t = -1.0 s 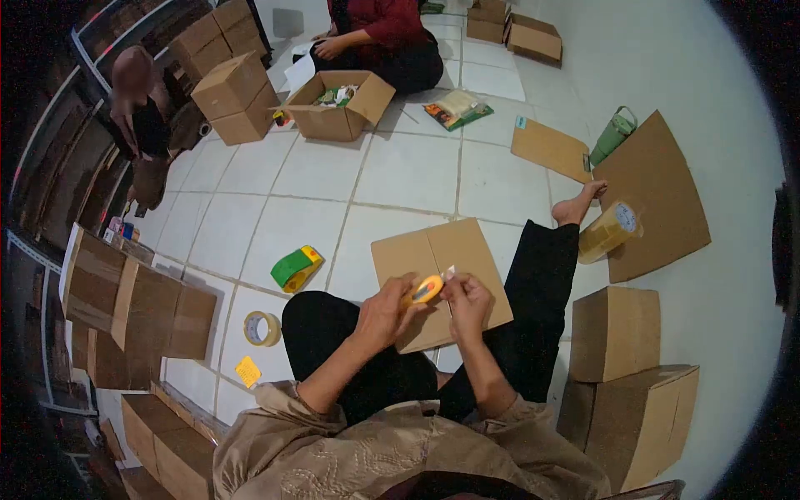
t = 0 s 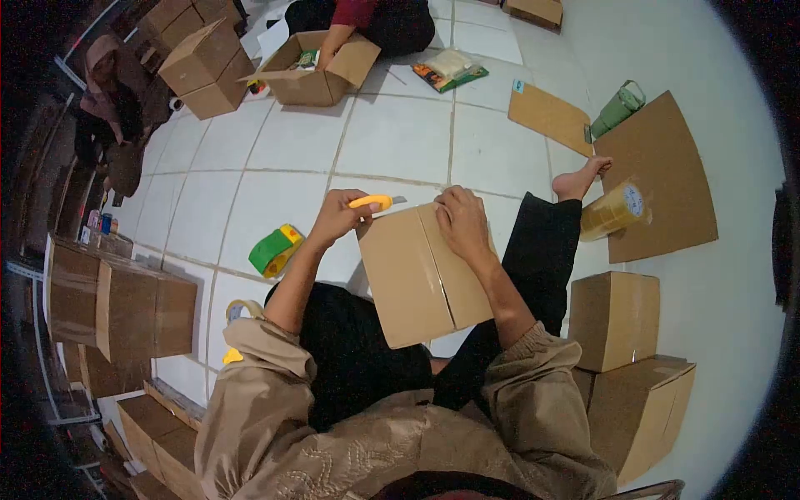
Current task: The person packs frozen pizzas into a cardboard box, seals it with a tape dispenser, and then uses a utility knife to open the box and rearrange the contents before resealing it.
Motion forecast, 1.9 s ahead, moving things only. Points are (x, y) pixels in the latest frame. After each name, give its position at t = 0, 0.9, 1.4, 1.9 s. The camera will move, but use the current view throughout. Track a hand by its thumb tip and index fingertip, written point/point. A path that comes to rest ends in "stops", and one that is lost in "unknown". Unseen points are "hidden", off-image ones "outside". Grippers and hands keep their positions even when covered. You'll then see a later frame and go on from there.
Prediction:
yellow utility knife: (374, 203) (417, 213) (362, 301) (385, 276)
taped brown cardboard box: (422, 274) (440, 295) (449, 237) (457, 233)
left hand: (377, 203)/(376, 205) (418, 225)/(414, 221) (362, 304)/(365, 308) (389, 273)/(390, 276)
right hand: (441, 208)/(441, 202) (475, 234)/(477, 231) (491, 187)/(505, 200) (514, 189)/(520, 204)

